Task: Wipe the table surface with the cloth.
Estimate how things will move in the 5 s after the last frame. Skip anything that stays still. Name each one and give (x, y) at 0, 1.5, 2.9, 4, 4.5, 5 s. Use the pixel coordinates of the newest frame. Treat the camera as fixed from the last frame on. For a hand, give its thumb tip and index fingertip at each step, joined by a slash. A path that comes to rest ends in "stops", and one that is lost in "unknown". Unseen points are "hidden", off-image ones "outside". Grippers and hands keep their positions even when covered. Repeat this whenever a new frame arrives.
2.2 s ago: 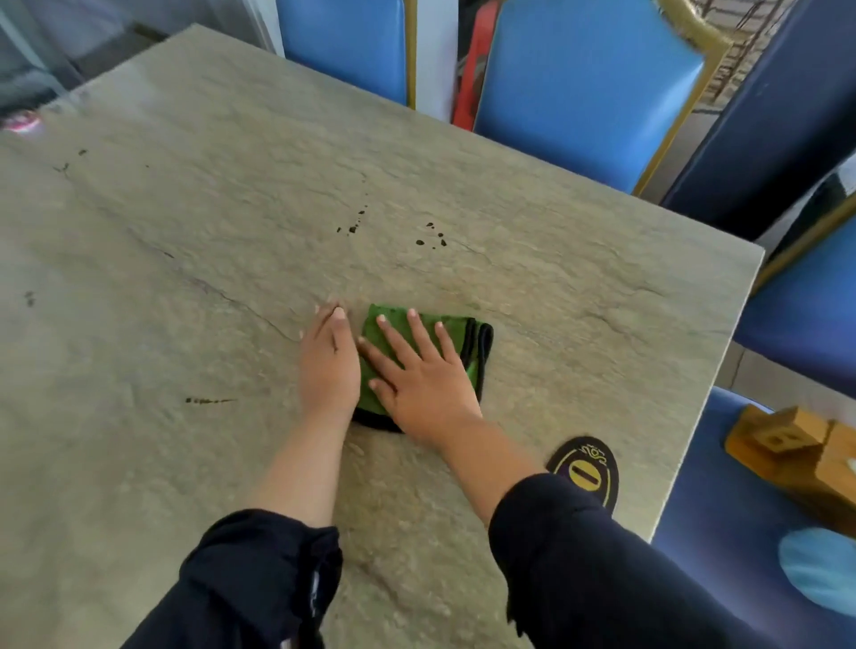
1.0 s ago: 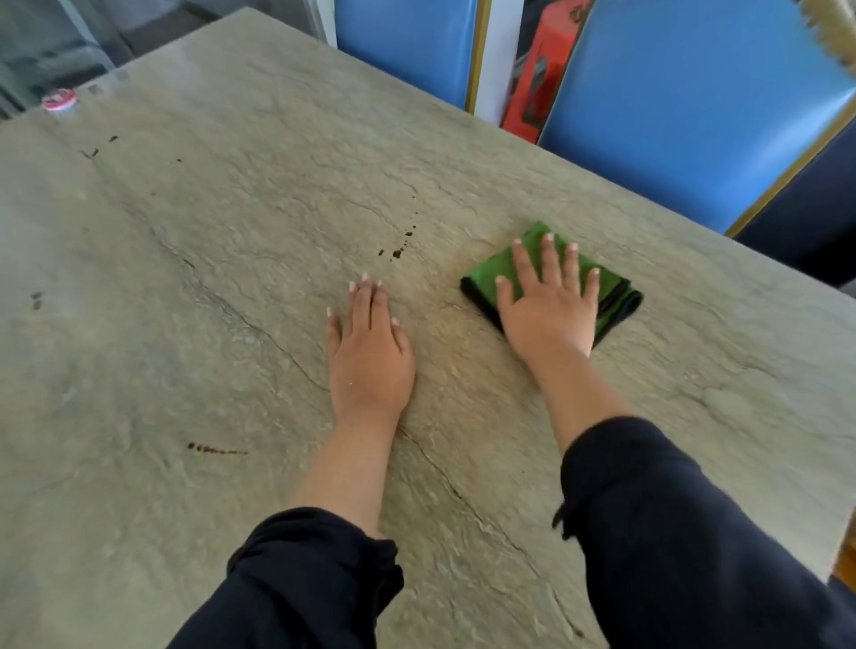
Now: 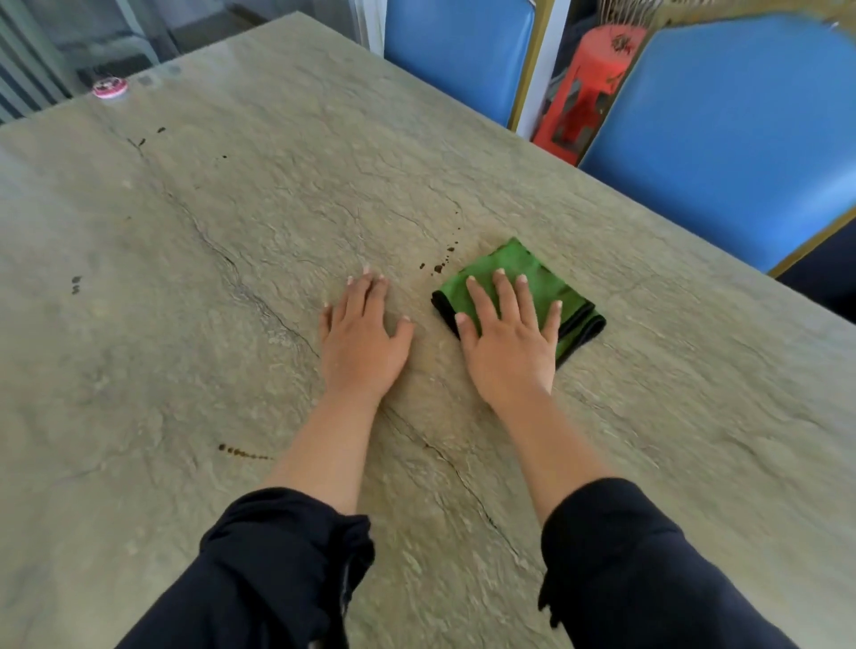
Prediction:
green cloth with black trim: (516, 306) (453, 350) (397, 541) (154, 626) (137, 588) (173, 464)
left hand: (402, 313)/(378, 271) (368, 402)/(362, 356) (458, 550)/(452, 474) outside/(233, 561) outside/(223, 583) (189, 515)/(240, 451)
right hand: (463, 311)/(477, 274) (398, 363)/(403, 315) (592, 626)/(618, 559) outside outside (192, 624)/(273, 602)

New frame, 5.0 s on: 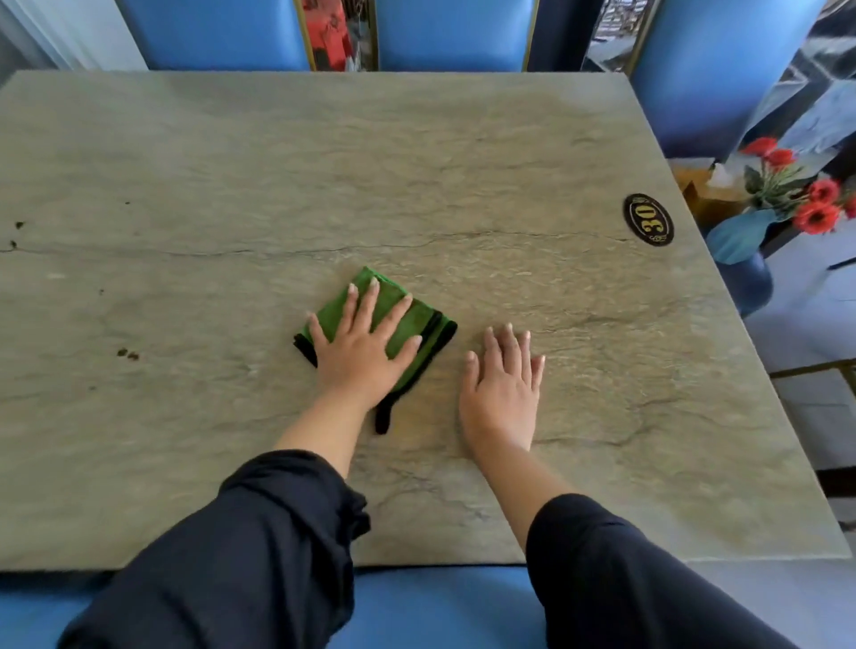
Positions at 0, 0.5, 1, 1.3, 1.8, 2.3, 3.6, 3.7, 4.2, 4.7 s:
green cloth with black trim: (374, 335) (354, 328) (372, 253) (332, 217) (283, 364) (270, 437) (120, 418) (169, 407) (164, 353) (161, 257)
left hand: (418, 335)/(406, 293) (392, 339)/(397, 296) (400, 267)/(420, 238) (366, 217)/(363, 190) (316, 383)/(333, 336) (295, 477)/(324, 421) (35, 364)/(70, 330) (38, 364)/(72, 330) (47, 306)/(73, 287) (77, 251)/(99, 243)
right hand: (479, 350)/(496, 324) (445, 335)/(452, 304) (425, 294)/(453, 274) (423, 292)/(454, 271) (379, 356)/(395, 331) (383, 349)/(391, 335) (68, 438)/(83, 387) (129, 415)/(147, 364) (121, 364)/(142, 316) (114, 265)/(128, 228)

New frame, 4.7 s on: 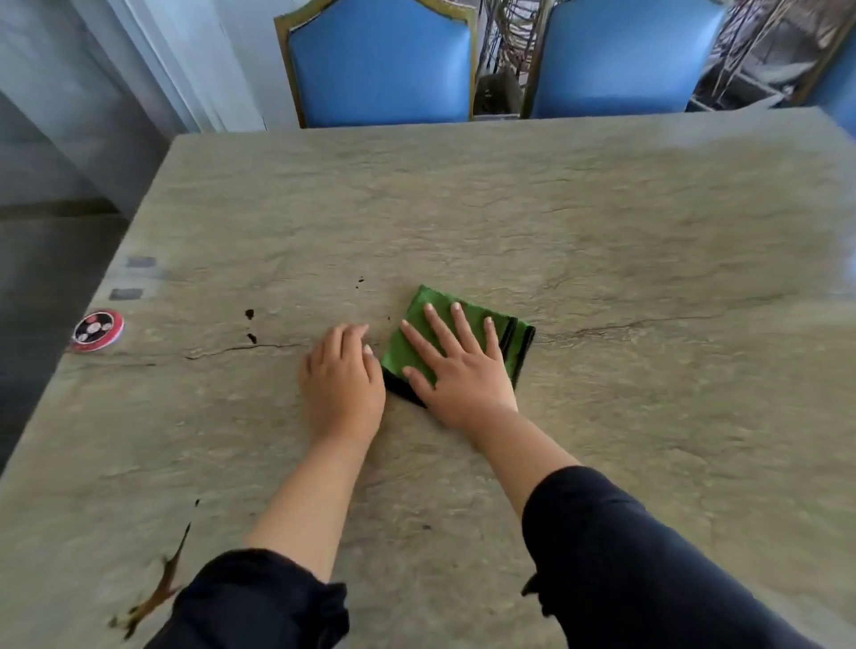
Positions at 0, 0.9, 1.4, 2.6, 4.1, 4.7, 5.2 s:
green cloth with black trim: (455, 351) (495, 333) (440, 454) (343, 382) (218, 298) (187, 340) (185, 382)
left hand: (362, 350)/(363, 334) (321, 349)/(320, 323) (322, 366)/(323, 333) (371, 380)/(375, 327) (244, 287)/(239, 255) (215, 332)/(212, 294) (215, 373)/(213, 329)
right hand: (406, 364)/(406, 317) (444, 326)/(464, 288) (389, 449)/(418, 394) (420, 369)/(450, 343) (366, 365)/(397, 323) (318, 400)/(343, 351) (317, 442)/(330, 397)

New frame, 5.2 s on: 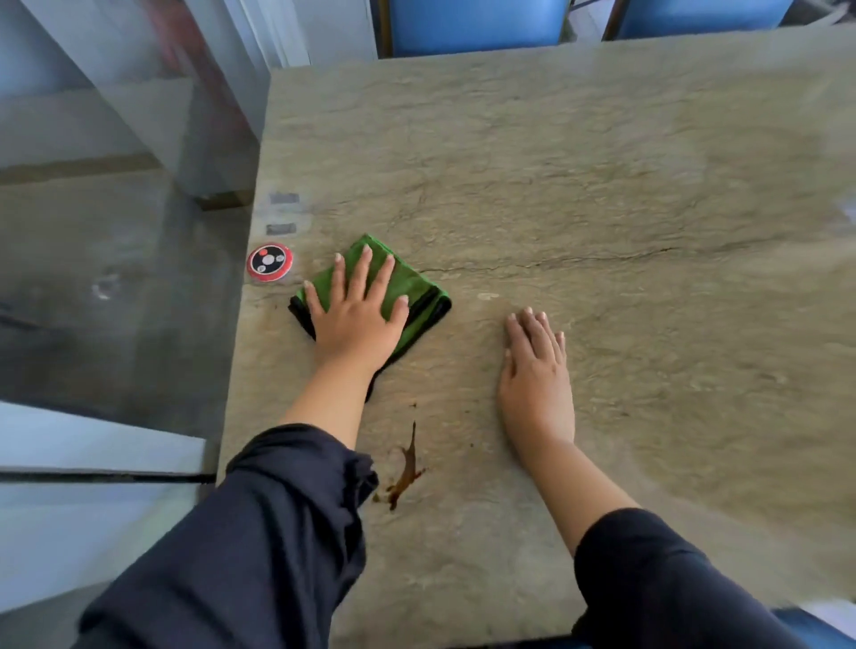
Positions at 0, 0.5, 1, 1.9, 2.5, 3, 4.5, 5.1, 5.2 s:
green cloth with black trim: (370, 305) (432, 352) (393, 402) (390, 485) (594, 465) (590, 519) (713, 539) (768, 482) (750, 431)
left hand: (401, 295)/(387, 256) (409, 337)/(397, 300) (300, 367)/(299, 324) (301, 414)/(316, 370) (442, 424)/(444, 379) (456, 419)/(445, 382) (784, 561)/(783, 490) (824, 550)/outside (822, 477)/(833, 395)
right hand: (517, 349)/(518, 310) (480, 349)/(470, 310) (348, 431)/(335, 378) (327, 508)/(333, 439) (533, 449)/(559, 395) (556, 578)/(527, 488) outside stops

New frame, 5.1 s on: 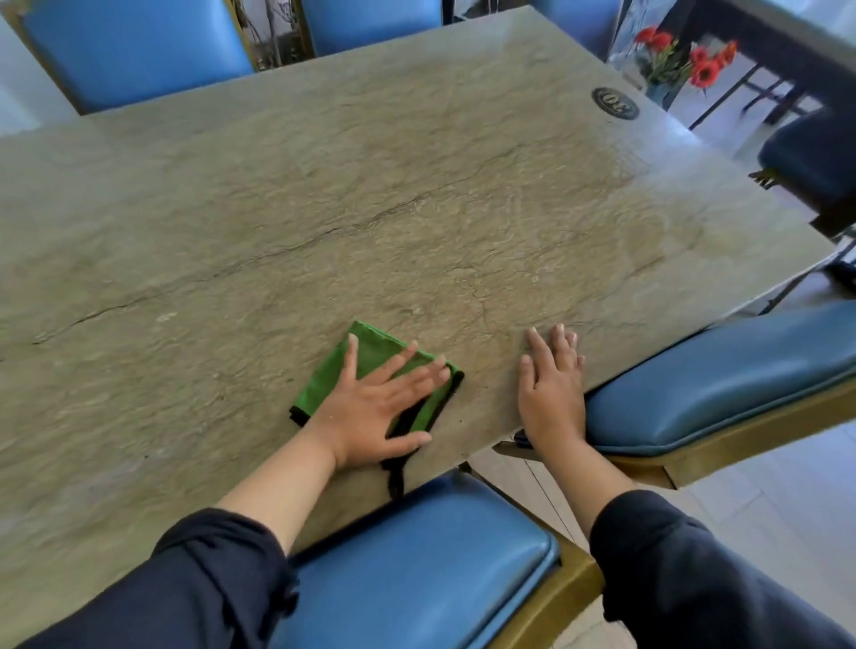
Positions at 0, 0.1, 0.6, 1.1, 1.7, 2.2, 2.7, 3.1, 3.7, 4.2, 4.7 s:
green cloth with black trim: (377, 395) (364, 360) (424, 382) (457, 367) (444, 387) (314, 393) (217, 445) (201, 500) (58, 559) (39, 614) (145, 551)
left hand: (428, 431)/(442, 366) (424, 375)/(418, 311) (472, 411)/(491, 362) (509, 380)/(525, 340) (495, 406)/(514, 361) (368, 390)/(369, 343) (277, 432)/(272, 383) (254, 527)/(276, 471) (144, 527)/(129, 469) (117, 559)/(82, 506) (205, 578)/(230, 516)
right hand: (526, 352)/(531, 325) (526, 354)/(532, 325) (543, 365)/(538, 328) (546, 364)/(541, 330) (545, 366)/(543, 332) (459, 357)/(465, 322) (367, 375)/(372, 336) (289, 377)/(315, 356) (148, 430)/(174, 401) (150, 429)/(173, 407) (286, 408)/(276, 391)

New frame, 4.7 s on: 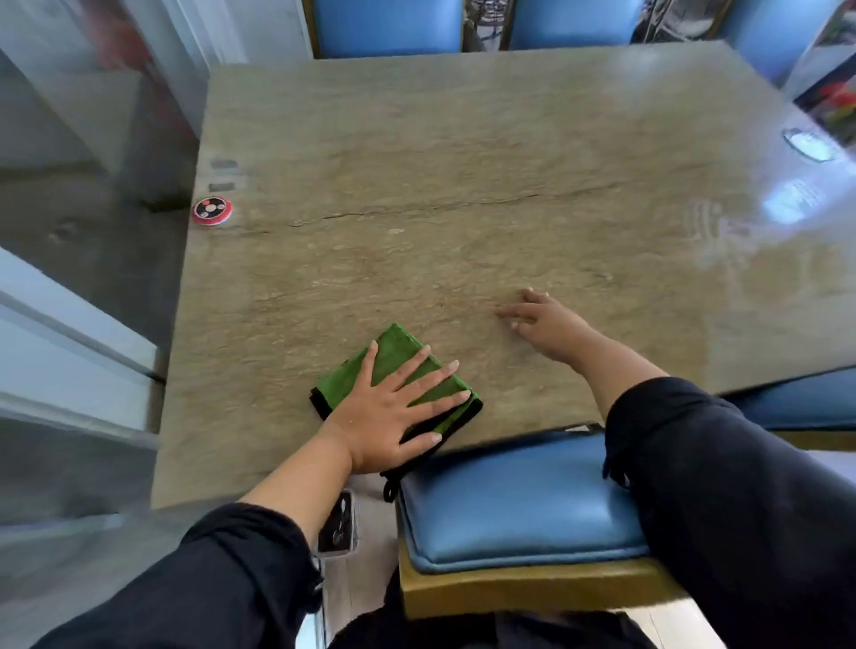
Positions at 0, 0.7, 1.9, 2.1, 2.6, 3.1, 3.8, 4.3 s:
green cloth with black trim: (396, 399) (529, 370) (626, 309) (629, 308) (732, 333) (724, 338) (748, 368) outside
left hand: (438, 433)/(466, 391) (570, 406)/(601, 376) (674, 308)/(669, 283) (599, 270)/(576, 256) (591, 299)/(565, 271) (593, 310)/(591, 290) (712, 295)/(710, 292) outside
right hand: (511, 322)/(495, 309) (654, 347)/(636, 338) (709, 344)/(717, 313) (642, 307)/(627, 287) (695, 313)/(721, 290) (661, 336)/(691, 298) (780, 358)/(740, 342) outside

